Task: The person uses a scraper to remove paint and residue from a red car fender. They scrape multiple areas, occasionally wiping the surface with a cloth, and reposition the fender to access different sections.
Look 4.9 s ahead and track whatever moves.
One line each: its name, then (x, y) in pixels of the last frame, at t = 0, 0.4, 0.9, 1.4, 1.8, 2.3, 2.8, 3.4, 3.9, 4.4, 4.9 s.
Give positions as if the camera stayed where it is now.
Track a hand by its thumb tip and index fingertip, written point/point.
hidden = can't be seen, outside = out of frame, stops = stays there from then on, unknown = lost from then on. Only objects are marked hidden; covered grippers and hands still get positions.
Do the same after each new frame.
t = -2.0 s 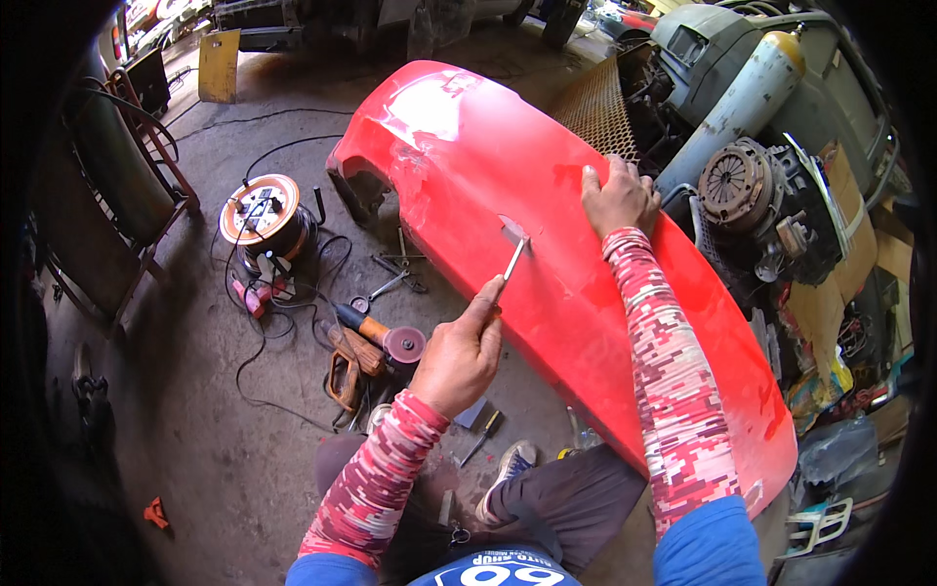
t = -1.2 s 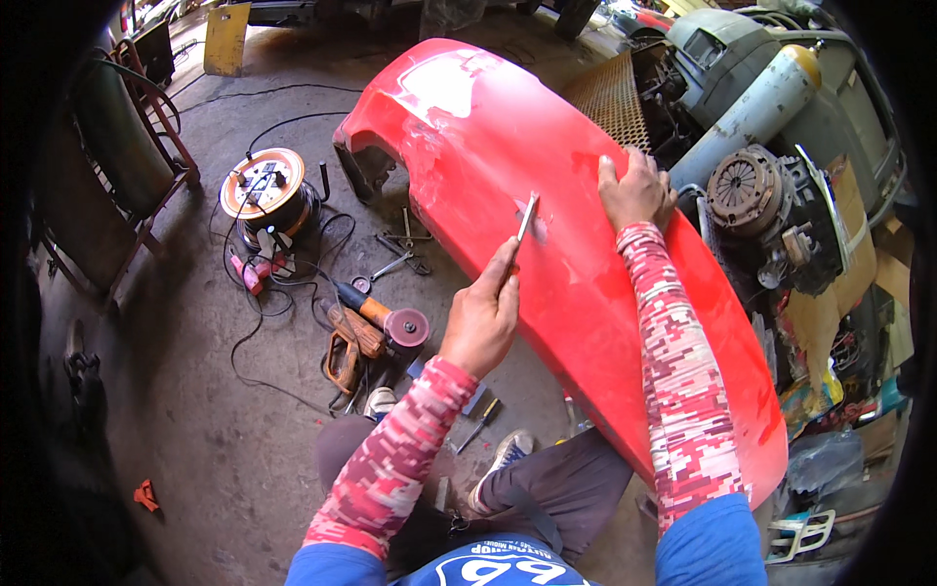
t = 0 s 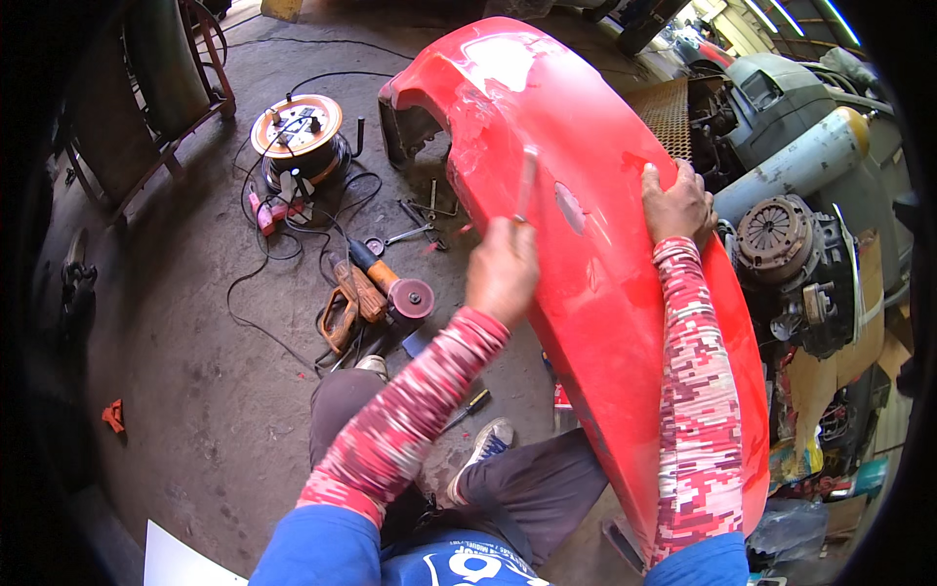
orange-handled flat screwdriver (scraper): (520, 218) (550, 271) (539, 259) (511, 240) (508, 233) (516, 238) (498, 257) (506, 260) (507, 261) (529, 220) (540, 192)
red car bumper (fender): (596, 252) (601, 249) (600, 251) (621, 263) stops
left hand: (533, 227)/(526, 235) (551, 302)/(532, 271) (532, 264)/(540, 265) (494, 255)/(487, 252) (490, 264)/(482, 250) (489, 249)/(485, 247) (196, 339)/(250, 268) (419, 293)/(421, 251) (497, 303)/(477, 275) (500, 251)/(520, 224) (536, 196)/(529, 155)
right hand: (651, 168)/(682, 163) (650, 166)/(683, 162) (650, 167)/(681, 162) (507, 272)/(485, 228) (481, 260)/(494, 247) (484, 256)/(502, 250) (475, 235)/(494, 240) (492, 244)/(507, 246) (475, 273)/(494, 268) (479, 210)/(500, 207) (487, 167)/(512, 181)

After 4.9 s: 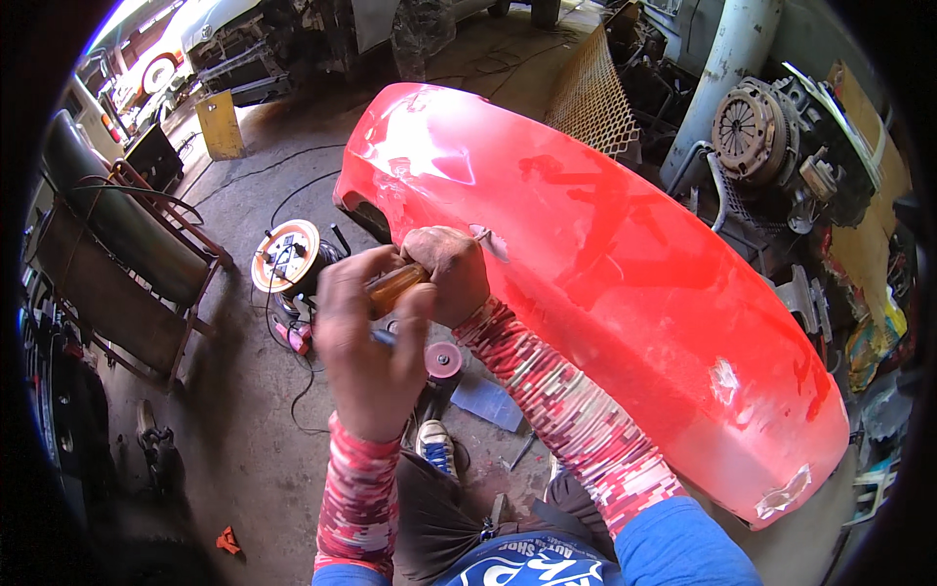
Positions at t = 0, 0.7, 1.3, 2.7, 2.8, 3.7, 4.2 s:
orange-handled flat screwdriver (scraper): (423, 272) (415, 298) (406, 269) (431, 278) (429, 277) (428, 275) (451, 284)
left hand: (397, 295)/(376, 268) (311, 346)/(367, 317) (213, 391)/(292, 319) (291, 331)/(339, 285) (264, 346)/(314, 287) (318, 270)/(362, 265) (423, 315)/(429, 299)
right hand: (386, 268)/(415, 265) (383, 290)/(405, 292) (378, 246)/(404, 257) (403, 260)/(426, 266) (402, 260)/(426, 266) (406, 256)/(428, 264) (436, 305)/(446, 290)

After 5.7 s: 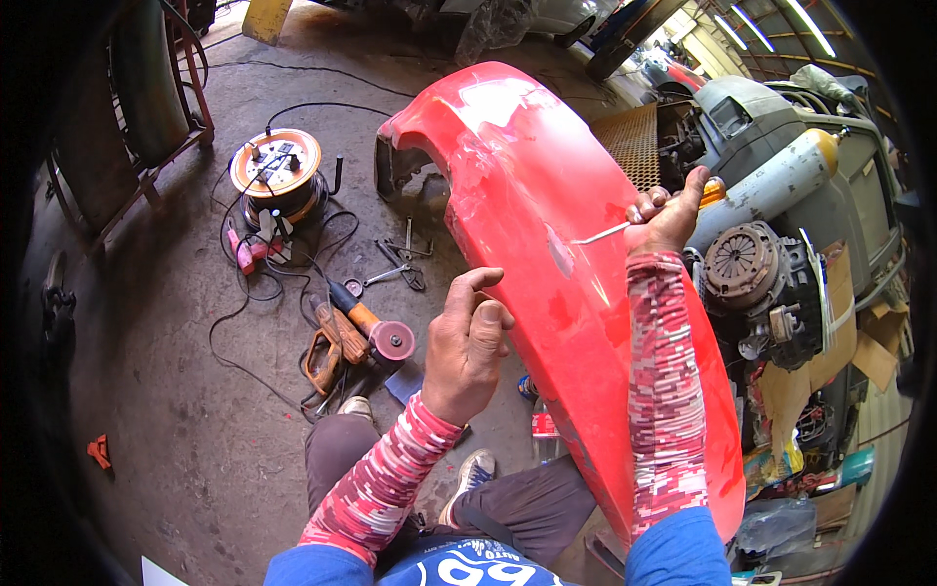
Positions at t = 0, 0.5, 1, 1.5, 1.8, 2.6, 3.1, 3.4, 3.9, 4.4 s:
orange-handled flat screwdriver (scraper): (650, 215) (627, 203) (630, 211) (607, 208) (593, 206) (616, 200) (630, 219) hidden hidden hidden
left hand: (492, 298)/(499, 274) (481, 293)/(492, 271) (508, 273)/(510, 273) (781, 198)/(781, 164) (685, 187)/(675, 139) (820, 197)/(767, 193) (828, 230)/(782, 204) (802, 233)/(762, 201) (687, 232)/(659, 215) (575, 312)/(584, 282)
right hand: (705, 168)/(671, 197) (655, 156)/(640, 183) (642, 172)/(633, 193) (582, 161)/(594, 154) (575, 170)/(589, 154) (604, 173)/(612, 170) (609, 180)/(620, 176) (591, 178)/(602, 170) (583, 185)/(594, 171) (507, 283)/(515, 262)

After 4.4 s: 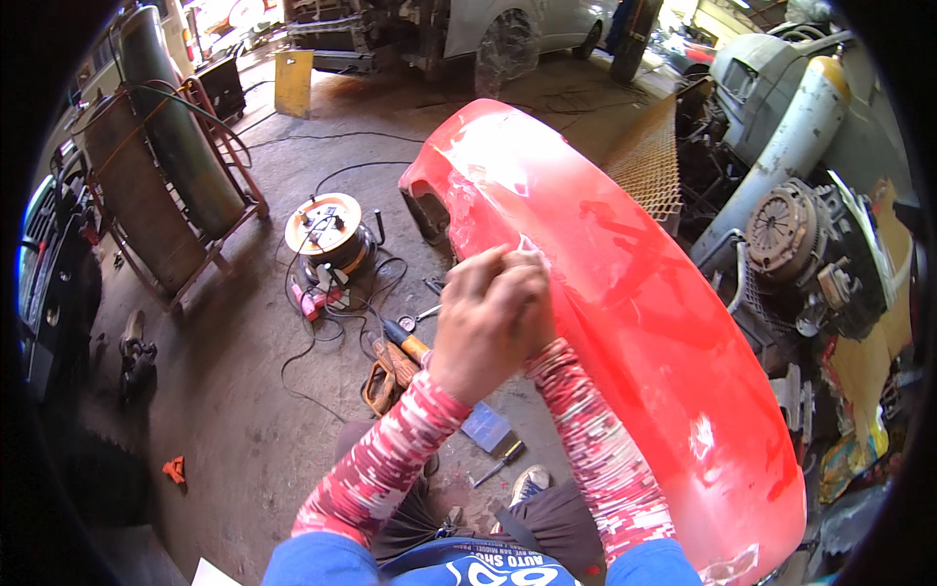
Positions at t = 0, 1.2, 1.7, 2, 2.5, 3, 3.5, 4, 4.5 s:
orange-handled flat screwdriver (scraper): hidden (493, 319) (492, 325) (505, 330) (542, 318) (510, 324) (528, 324) stops
left hand: (530, 306)/(528, 276) (460, 325)/(472, 318) (473, 348)/(466, 324) (476, 379)/(469, 338) (466, 317)/(482, 295) (398, 333)/(447, 320) (411, 349)/(458, 335) (401, 408)/(438, 349) (455, 334)/(458, 314)
right hand: (488, 293)/(491, 273) (484, 320)/(493, 312) (473, 311)/(496, 322) (484, 316)/(507, 327) (520, 299)/(538, 313) (488, 309)/(506, 319) (506, 300)/(523, 314) stops

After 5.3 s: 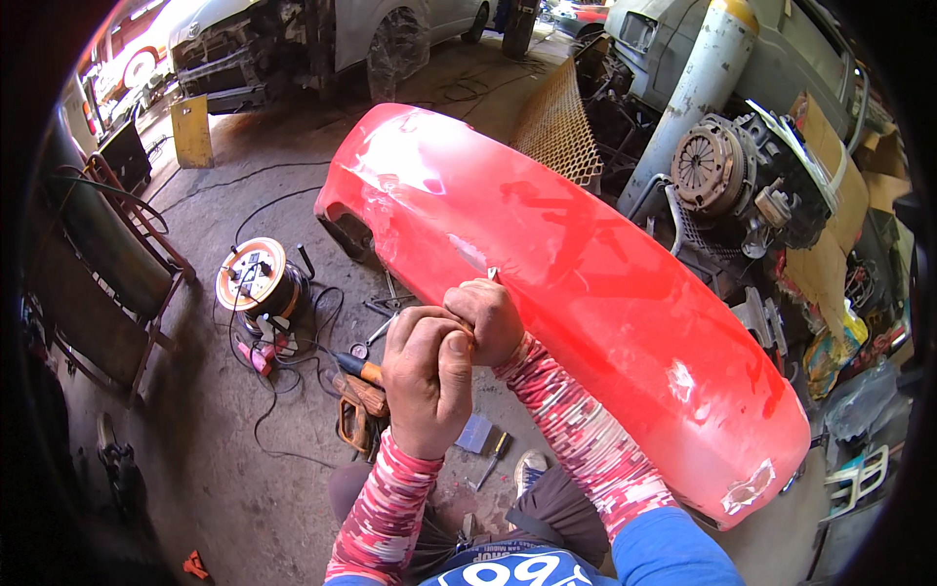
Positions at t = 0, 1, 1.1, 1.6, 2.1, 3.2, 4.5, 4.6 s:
orange-handled flat screwdriver (scraper): (474, 309) (486, 309) (476, 320) (455, 319) (451, 296) (452, 321) (457, 314) (456, 321)
left hand: (458, 338)/(460, 341) (429, 343)/(434, 344) (434, 361)/(427, 353) (456, 364)/(430, 332) (251, 370)/(289, 307) (405, 339)/(412, 341) (389, 298)/(403, 317) (405, 319)/(418, 328)
right hand: (430, 328)/(461, 319) (460, 299)/(478, 304) (454, 313)/(471, 315) (425, 305)/(450, 312) (430, 270)/(448, 286) (427, 307)/(449, 314) stops

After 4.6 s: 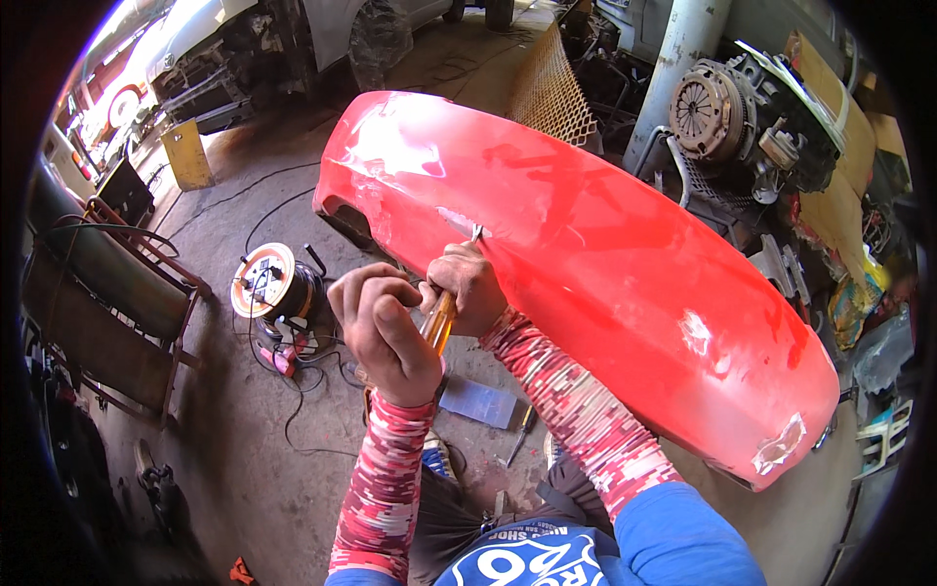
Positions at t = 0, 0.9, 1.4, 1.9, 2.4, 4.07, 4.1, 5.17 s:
orange-handled flat screwdriver (scraper): (449, 296) (456, 261) (463, 309) (428, 293) (461, 285) (468, 300) (465, 302) (387, 293)
red car bumper (fender): (577, 259) (577, 259) (577, 259) (552, 237) (555, 234) (557, 249) stops
left hand: (387, 299)/(407, 307) (381, 222)/(386, 241) (464, 336)/(448, 323) (433, 318)/(420, 293) (461, 305)/(452, 277) (470, 322)/(459, 298) (470, 322)/(458, 298) (399, 310)/(396, 296)
right hand: (426, 290)/(444, 289) (422, 263)/(436, 264) (457, 329)/(445, 312) (629, 178)/(643, 160) (625, 165)/(641, 170) (645, 187)/(663, 186) (644, 188)/(663, 186) (622, 162)/(653, 178)

